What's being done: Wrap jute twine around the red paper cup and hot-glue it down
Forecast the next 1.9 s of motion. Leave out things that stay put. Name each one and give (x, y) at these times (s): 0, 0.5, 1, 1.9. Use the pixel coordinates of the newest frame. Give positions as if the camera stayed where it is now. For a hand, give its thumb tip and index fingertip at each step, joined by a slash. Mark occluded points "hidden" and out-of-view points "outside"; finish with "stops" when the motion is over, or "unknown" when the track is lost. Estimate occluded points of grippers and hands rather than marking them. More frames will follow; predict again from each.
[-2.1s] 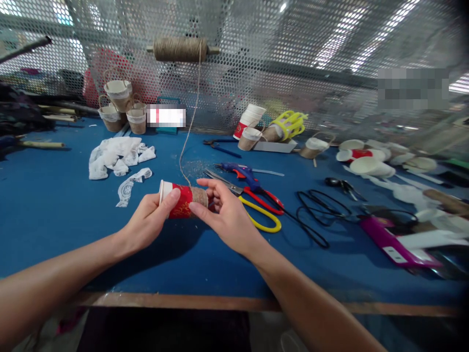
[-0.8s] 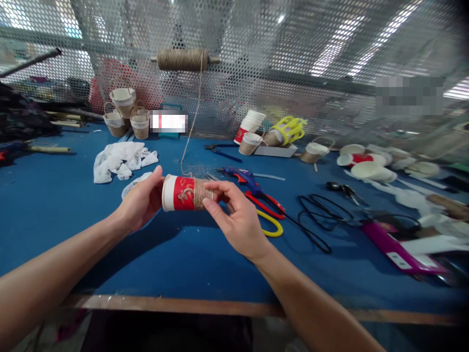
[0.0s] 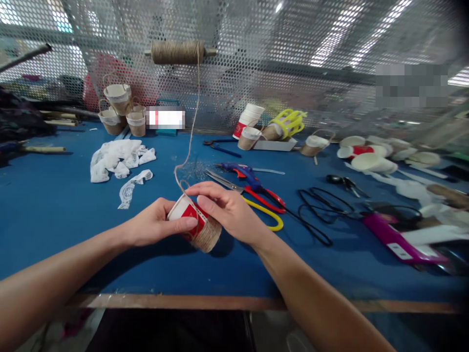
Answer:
red paper cup partly wrapped in twine: (196, 224) (195, 229) (181, 206) (181, 208)
jute twine strand: (178, 174) (184, 173) (186, 169) (186, 168)
left hand: (199, 224)/(190, 237) (201, 215)/(194, 228) (185, 188)/(183, 200) (190, 196)/(189, 199)
right hand: (198, 197)/(186, 197) (197, 196)/(187, 190) (192, 211)/(193, 196) (242, 171)/(245, 172)

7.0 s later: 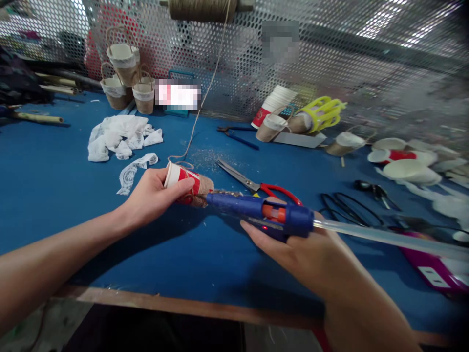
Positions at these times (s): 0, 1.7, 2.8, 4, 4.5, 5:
red paper cup partly wrapped in twine: (188, 186) (192, 191) (189, 183) (198, 200) (201, 211) (201, 216)
blue hot glue gun: (267, 213) (288, 199) (278, 207) (269, 166) stops
jute twine strand: (187, 150) (185, 150) (185, 149) (186, 148) (203, 160) (207, 159)
left hand: (197, 181)/(197, 186) (193, 205)/(191, 211) (196, 186)/(195, 191) (199, 208)/(192, 216) (203, 215)/(195, 226) (205, 223)/(201, 226)
right hand: (257, 213)/(248, 227) (256, 209)/(254, 211) (261, 216)/(253, 224) (220, 160)/(218, 169) (242, 172)/(230, 155) (240, 148)/(222, 173)

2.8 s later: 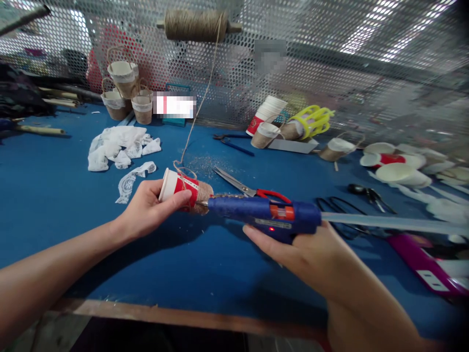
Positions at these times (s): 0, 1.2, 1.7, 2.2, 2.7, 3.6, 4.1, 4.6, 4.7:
red paper cup partly wrapped in twine: (186, 191) (195, 208) (198, 219) (198, 224) stops
blue hot glue gun: (271, 213) (262, 174) stops
jute twine strand: (182, 158) (182, 157) (199, 168) (203, 168) (201, 175) (206, 167) (206, 169) stops
left hand: (192, 194)/(192, 199) (196, 216)/(189, 224) (200, 223)/(193, 234) (202, 231)/(199, 234) (201, 232)/(187, 243) (206, 218)/(201, 225) (204, 217)/(201, 224) stops
right hand: (256, 222)/(249, 231) (216, 168)/(215, 177) (236, 180)/(225, 164) (234, 157)/(218, 181) (203, 189)/(189, 212) (214, 184)/(221, 186) (213, 183)/(218, 187) (207, 192)/(214, 191) (207, 192)/(214, 192)

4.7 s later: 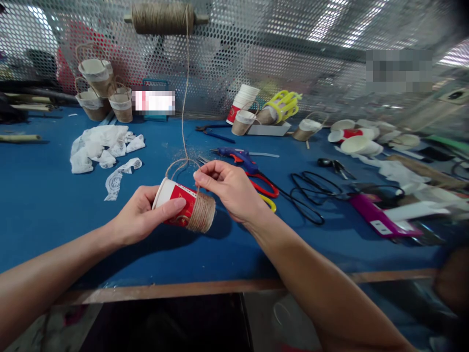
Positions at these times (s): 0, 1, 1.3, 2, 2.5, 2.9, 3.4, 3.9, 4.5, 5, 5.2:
red paper cup partly wrapped in twine: (185, 207) (174, 190) (172, 189) (175, 184) (176, 185) (179, 186) (180, 186) (178, 194) (188, 210) (194, 228) (195, 231)
jute twine strand: (188, 159) (184, 157) (183, 153) (183, 151) (174, 150) (181, 154) (181, 154) (180, 161) (187, 163) (195, 157) (187, 139)
left hand: (188, 202)/(189, 206) (174, 173)/(178, 180) (169, 170)/(176, 178) (174, 171)/(180, 175) (180, 181)/(183, 181) (187, 193)/(190, 191) (185, 197)/(188, 196) (187, 199)/(185, 191) (193, 227)/(180, 228) (198, 245)/(194, 248) (198, 248)/(192, 249)
right hand: (191, 178)/(198, 177) (202, 159)/(196, 169) (177, 189)/(188, 166) (189, 180)/(193, 164) (196, 176)/(198, 161) (189, 185)/(194, 165) (194, 177)/(194, 167) (191, 182)/(193, 181) (185, 184)/(189, 198) (204, 133)/(205, 136) (184, 113)/(186, 114)

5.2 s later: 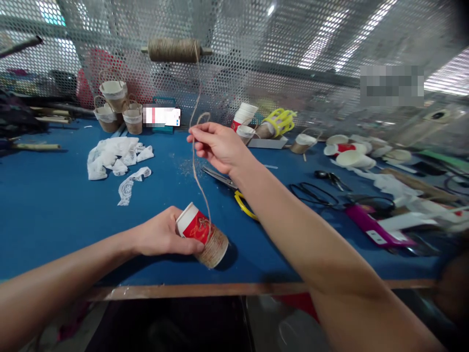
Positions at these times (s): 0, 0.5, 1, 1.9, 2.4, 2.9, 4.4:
red paper cup partly wrapped in twine: (202, 235) (191, 210) (189, 203) (182, 193) stops
blue hot glue gun: hidden hidden (243, 150) (254, 196) (248, 200) (250, 201) (253, 203)
jute twine strand: (194, 152) (162, 159) (163, 157) (164, 158) (164, 157) (165, 158) (168, 158)
left hand: (205, 251)/(200, 252) (200, 214)/(196, 207) (197, 214)/(193, 212) (188, 207)/(185, 209) (188, 204)/(188, 203) (188, 205)/(189, 205) (188, 208)/(188, 206)
right hand: (192, 129)/(195, 130) (215, 153)/(217, 157) (245, 164)/(245, 162) (233, 210)/(240, 219) (230, 214)/(247, 225) (232, 213)/(239, 218) (235, 213)/(240, 218)

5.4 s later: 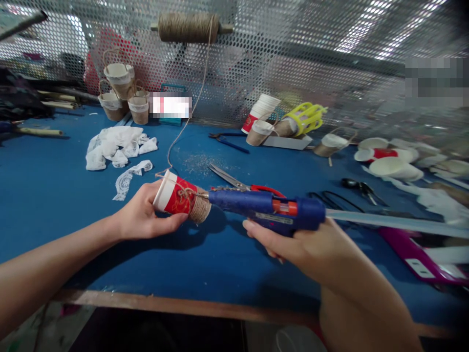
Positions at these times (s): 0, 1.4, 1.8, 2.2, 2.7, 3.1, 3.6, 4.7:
red paper cup partly wrapped in twine: (182, 198) (183, 200) (184, 202) (183, 199) (182, 200) (185, 208) (185, 206) (181, 197)
blue hot glue gun: (273, 208) (278, 208) (280, 208) (275, 213) (277, 211) (273, 202) (273, 201) (265, 216)
jute twine strand: (169, 154) (176, 157) stops
left hand: (186, 214)/(177, 219) (188, 216)/(173, 223) (188, 218)/(176, 227) (187, 214)/(182, 220) (188, 217)/(181, 222) (183, 225)/(172, 237) (182, 223)/(171, 235) (186, 206)/(191, 212)
right hand: (246, 224)/(258, 239) (245, 225)/(263, 243) (247, 227)/(260, 240) (246, 230)/(262, 246) (246, 230)/(258, 243) (244, 217)/(262, 233) (246, 217)/(260, 232) (248, 235)/(245, 236)

